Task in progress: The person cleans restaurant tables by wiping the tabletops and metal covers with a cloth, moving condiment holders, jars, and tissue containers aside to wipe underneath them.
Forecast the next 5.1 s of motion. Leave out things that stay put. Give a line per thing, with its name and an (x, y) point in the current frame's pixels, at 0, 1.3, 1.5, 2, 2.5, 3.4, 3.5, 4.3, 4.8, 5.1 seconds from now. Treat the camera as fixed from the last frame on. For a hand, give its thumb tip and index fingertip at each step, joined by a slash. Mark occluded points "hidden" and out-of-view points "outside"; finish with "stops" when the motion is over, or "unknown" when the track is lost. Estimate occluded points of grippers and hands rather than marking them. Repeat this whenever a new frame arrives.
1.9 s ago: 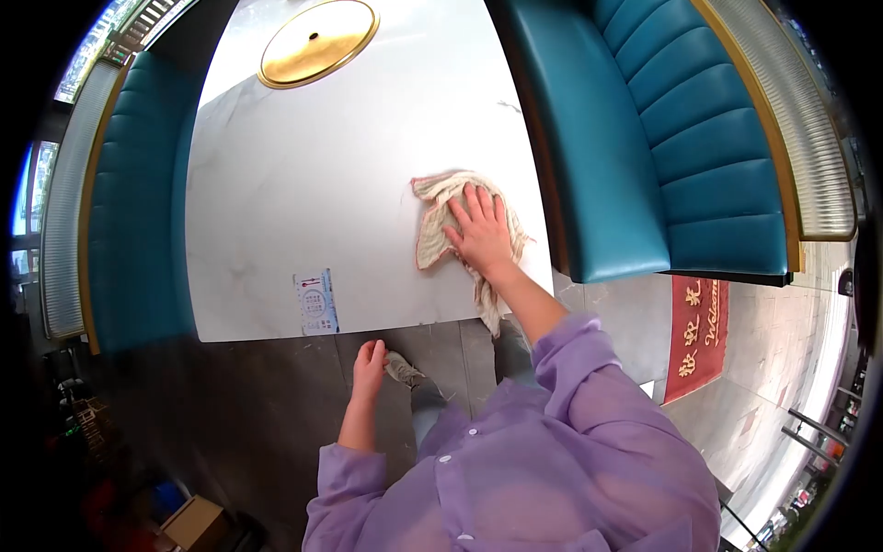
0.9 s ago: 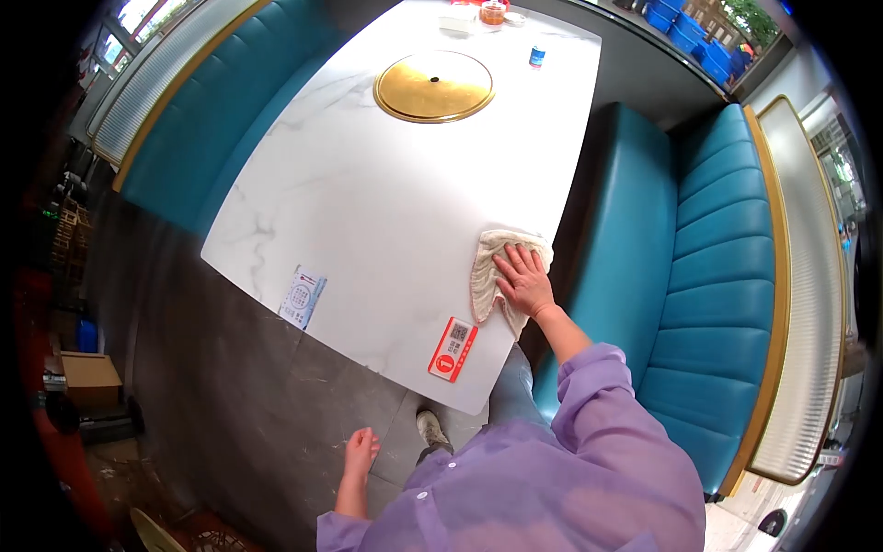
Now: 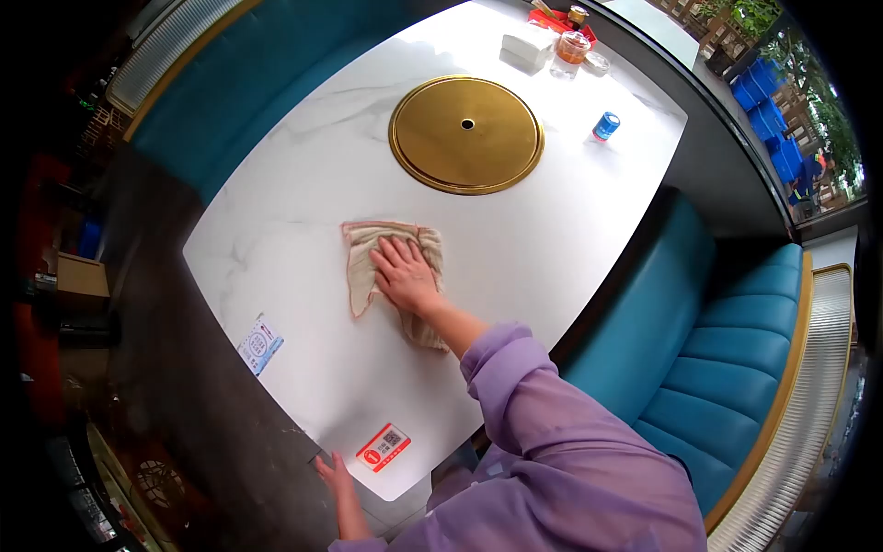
beige cleaning cloth: (390, 269) (650, 141) (660, 112) (675, 125) (575, 195) (636, 133) (634, 135) (612, 103) (658, 107) (671, 136)
small blue toothpick container: (606, 127) (606, 127) (603, 127) (580, 148) (479, 267) (482, 256) stops
left hand: (332, 451)/(316, 455) (616, 138)/(585, 112) (612, 137)/(585, 115) (584, 152)/(564, 146) (483, 258)/(458, 279) (564, 188)/(546, 179) (553, 180)/(532, 168) (547, 176)/(521, 163) (559, 167)/(534, 159) (579, 160)/(557, 149)
right hand: (377, 274)/(373, 250) (641, 141)/(638, 124) (651, 106)/(649, 94) (668, 126)/(670, 117) (585, 231)/(564, 220) (609, 160)/(598, 136) (618, 153)/(605, 133) (596, 87)/(594, 76) (654, 104)/(655, 91) (686, 131)/(687, 134)

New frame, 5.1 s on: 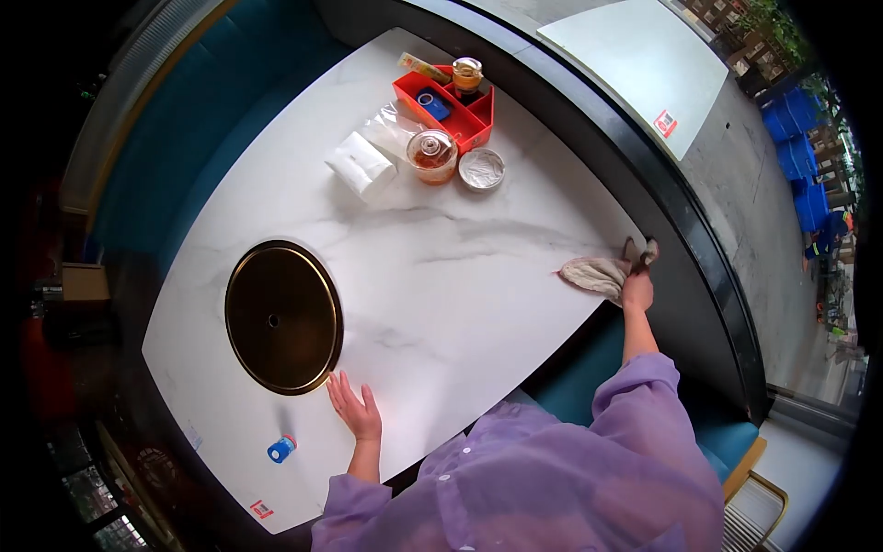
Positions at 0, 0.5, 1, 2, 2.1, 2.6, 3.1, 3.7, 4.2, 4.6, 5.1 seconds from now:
beige cleaning cloth: (607, 272) (441, 309) (386, 217) (391, 205) (389, 204) (457, 220) (625, 248) (621, 243) (600, 237) (591, 219) (454, 85)
glass chili jar: (432, 156) (432, 156) (432, 156) (432, 156) (438, 154) (330, 198) (313, 211) stops
round white ashtray: (481, 170) (481, 170) (481, 170) (481, 170) (481, 170) (481, 170) (481, 170) (444, 223) (432, 244) stops
red condiment caddy with contents: (446, 103) (446, 103) (446, 103) (446, 103) (446, 103) (446, 103) (446, 103) (446, 103) (448, 105) (446, 112) (351, 220)
left hand: (365, 386)/(341, 372) (344, 392)/(324, 377) (364, 203)/(320, 167) (450, 180)/(411, 123) (454, 173)/(414, 119) (353, 198)/(300, 171) (456, 199)/(435, 167) (438, 248)/(441, 243) (454, 130)/(435, 136) (431, 143)/(422, 139) (347, 284)/(334, 264)
right hand: (633, 269)/(640, 266) (428, 362)/(410, 339) (338, 248)/(329, 225) (392, 205)/(383, 183) (380, 215)/(376, 191) (438, 234)/(437, 207) (616, 238)/(628, 225) (603, 239)/(615, 222) (582, 239)/(591, 213) (581, 217)/(574, 197) (431, 86)/(439, 71)

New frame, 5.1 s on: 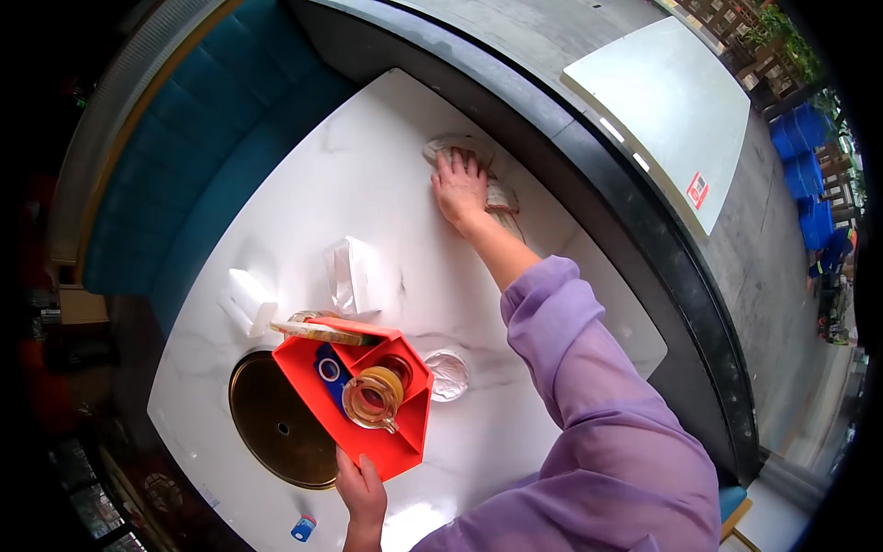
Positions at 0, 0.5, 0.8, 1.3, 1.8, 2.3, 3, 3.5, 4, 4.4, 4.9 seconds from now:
beige cleaning cloth: (469, 168) (615, 307) (634, 410) (435, 266) (661, 367) (425, 303) (380, 290) (413, 205) (390, 140) (294, 244) (249, 246)
red condiment caddy with contents: (359, 392) (374, 435) (387, 473) (386, 486) (389, 469) (394, 461) stops
clear plastic napkin packet: (355, 276) (355, 276) (355, 276) (355, 276) (355, 276) (355, 276) (300, 221) (185, 325) (195, 367) (202, 382) (212, 402)
left hand: (364, 456)/(347, 431) (378, 490)/(366, 469) (389, 516)/(377, 497) (400, 525)/(385, 510) (396, 508)/(379, 493) (359, 499)/(354, 494) (284, 242)/(280, 245) (185, 344)/(184, 346) (192, 381)/(193, 385) (200, 395)/(203, 400) (212, 412)/(212, 416)
right hand: (440, 170)/(450, 147) (597, 304)/(614, 285) (660, 385)/(662, 382) (404, 300)/(394, 282) (658, 364)/(664, 351) (412, 332)/(395, 322) (378, 308)/(360, 300) (378, 178)/(376, 167) (385, 145)/(384, 134) (274, 266)/(261, 266) (234, 258)/(224, 258)

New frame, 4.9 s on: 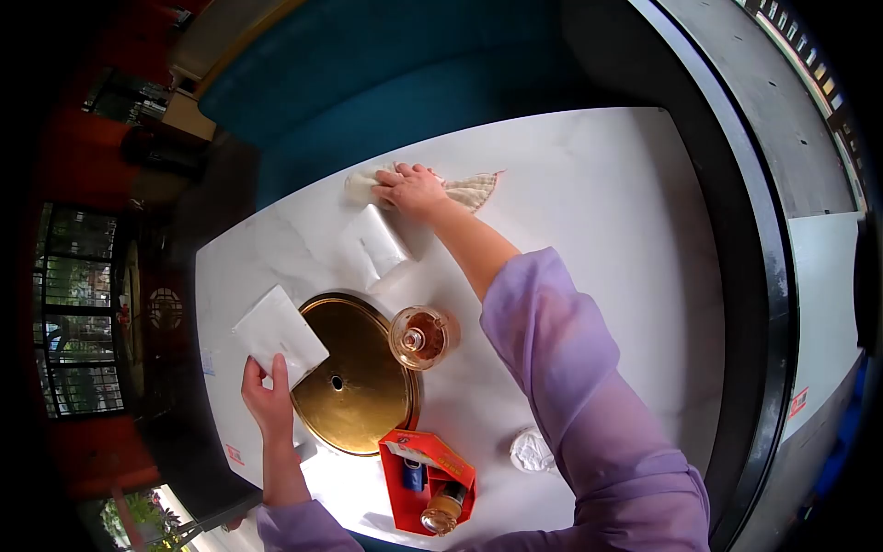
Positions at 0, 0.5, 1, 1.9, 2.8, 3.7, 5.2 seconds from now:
beige cleaning cloth: (421, 188) (555, 135) (423, 220) (674, 144) (667, 523) (670, 524) (607, 533)
clear plastic napkin packet: (280, 338) (276, 357) (271, 367) (301, 365) (329, 505) outside (675, 457)
left hand: (277, 357)/(273, 356) (274, 373)/(272, 373) (270, 382)/(269, 381) (293, 382)/(290, 377) (317, 500)/(312, 478) (364, 551)/(357, 531) (668, 440)/(648, 427)
right hand: (396, 191)/(382, 181) (551, 133)/(549, 117) (433, 227)/(417, 216) (661, 176)/(675, 157) (660, 520)/(669, 518) (660, 532)/(670, 527) (611, 545)/(609, 536)

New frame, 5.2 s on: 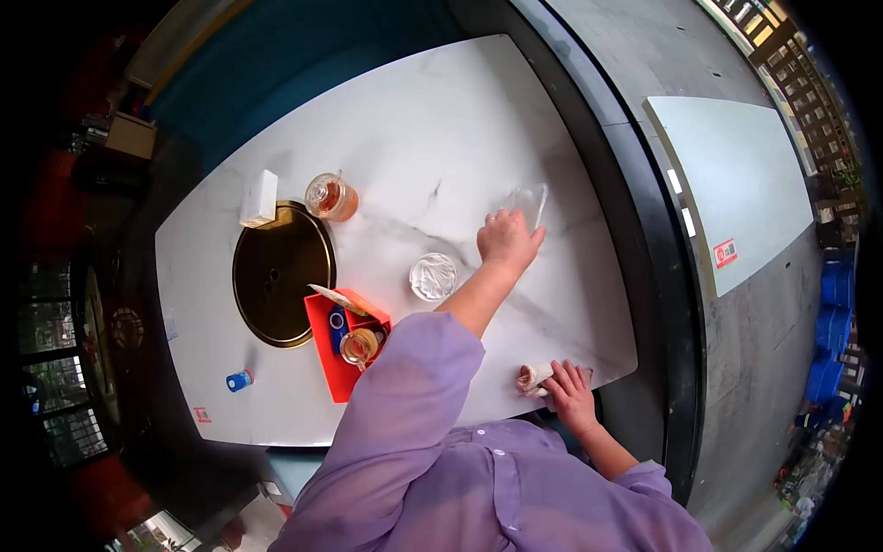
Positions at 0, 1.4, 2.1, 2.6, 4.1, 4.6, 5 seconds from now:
beige cleaning cloth: (544, 377) (498, 209) (513, 302) (552, 149) (464, 372) (475, 374) (475, 374)
round white ashtray: (433, 276) (433, 276) (433, 276) (433, 276) (433, 276) (484, 287) (458, 273)
red condiment caddy with contents: (346, 339) (405, 218) (499, 156) hidden (537, 161) stops
clear plastic napkin packet: (523, 207) (565, 242) (565, 242) (565, 242) (565, 242) (590, 235) (590, 232)
left hand: (537, 229)/(515, 224) (361, 222)/(360, 239) (467, 153)/(461, 168) unknown
right hand: (555, 393)/(546, 379) (508, 207)/(504, 183) (522, 334)/(510, 311) (557, 156)/(555, 139) (479, 388)/(468, 367) (605, 244)/(610, 241) (530, 317)/(532, 299)

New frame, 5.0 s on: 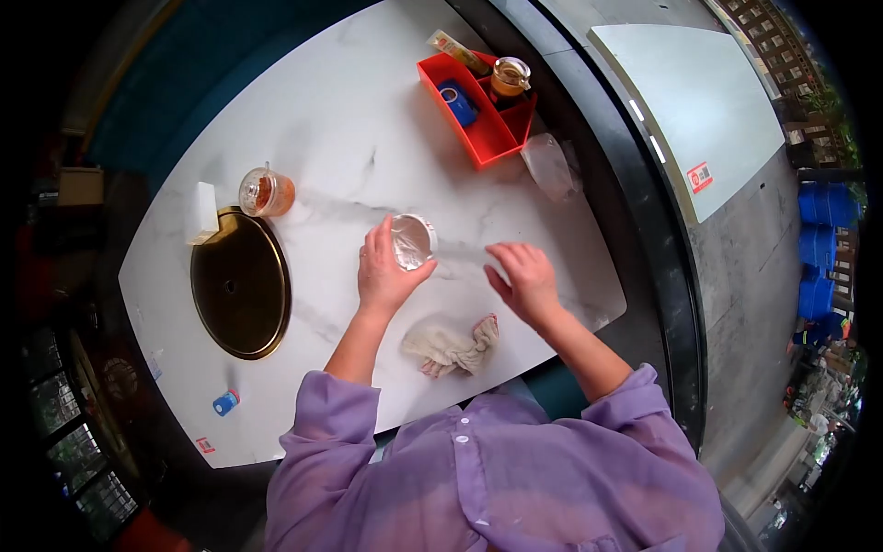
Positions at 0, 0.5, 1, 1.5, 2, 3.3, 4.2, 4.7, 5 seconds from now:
beige cleaning cloth: (451, 345) (456, 224) (596, 370) (577, 276) (557, 299) (506, 315) (601, 423) (540, 297) (367, 395)
round white ashtray: (410, 241) (339, 322) (359, 341) (349, 358) (330, 376) (312, 412) (359, 360) (332, 367) (319, 384)
left hand: (430, 266)/(389, 217) (361, 333)/(317, 302) (379, 356)/(342, 313) (367, 371)/(331, 332) (349, 385)/(311, 351) (333, 417)/(293, 391) (379, 373)/(341, 332) (354, 378)/(314, 342) (338, 392)/(299, 362)
right hand: (497, 275)/(495, 255) (451, 238)/(447, 214) (608, 346)/(616, 338) (566, 304)/(574, 278) (553, 330)/(551, 309) (498, 332)/(496, 314) (608, 393)/(612, 384) (534, 316)/(542, 293) (383, 403)/(367, 391)

